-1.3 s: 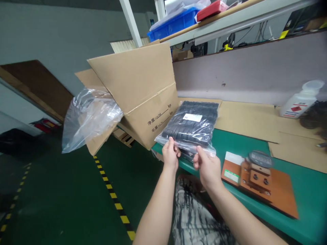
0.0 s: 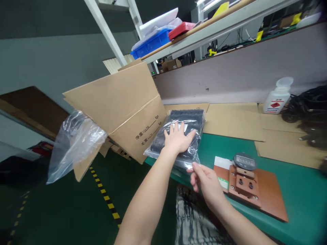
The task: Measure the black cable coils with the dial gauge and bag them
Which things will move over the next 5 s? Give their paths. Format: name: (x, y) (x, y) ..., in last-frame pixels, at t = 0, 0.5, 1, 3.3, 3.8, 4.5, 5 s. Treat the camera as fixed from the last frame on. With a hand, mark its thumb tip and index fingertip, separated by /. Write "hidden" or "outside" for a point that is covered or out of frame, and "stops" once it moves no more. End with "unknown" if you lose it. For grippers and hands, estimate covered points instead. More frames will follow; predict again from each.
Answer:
clear zip bag of black cable coils: (181, 133) (181, 136) (175, 139) (248, 108) (215, 98) (213, 106) (213, 106)
left hand: (195, 128)/(184, 122) (166, 133)/(162, 131) (150, 152)/(150, 152) (229, 109)/(222, 104) (219, 99)/(205, 102) (238, 110)/(228, 109) (209, 106)/(203, 104)
right hand: (192, 161)/(188, 172) (191, 161)/(189, 169) (194, 161)/(199, 170) (260, 94)/(256, 102) (221, 87)/(221, 87) (214, 102)/(214, 99) (220, 106)/(222, 101)

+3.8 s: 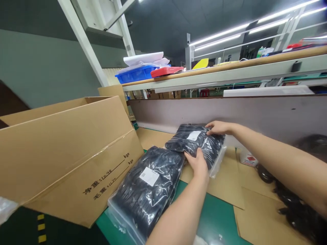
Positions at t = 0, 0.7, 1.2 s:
clear zip bag of black cable coils: (197, 143) (195, 150) (195, 148)
left hand: (199, 148)/(186, 146) (218, 167)/(210, 159) (191, 149)/(185, 144)
right hand: (203, 132)/(203, 131) (197, 144)/(197, 139) (202, 150)/(204, 144)

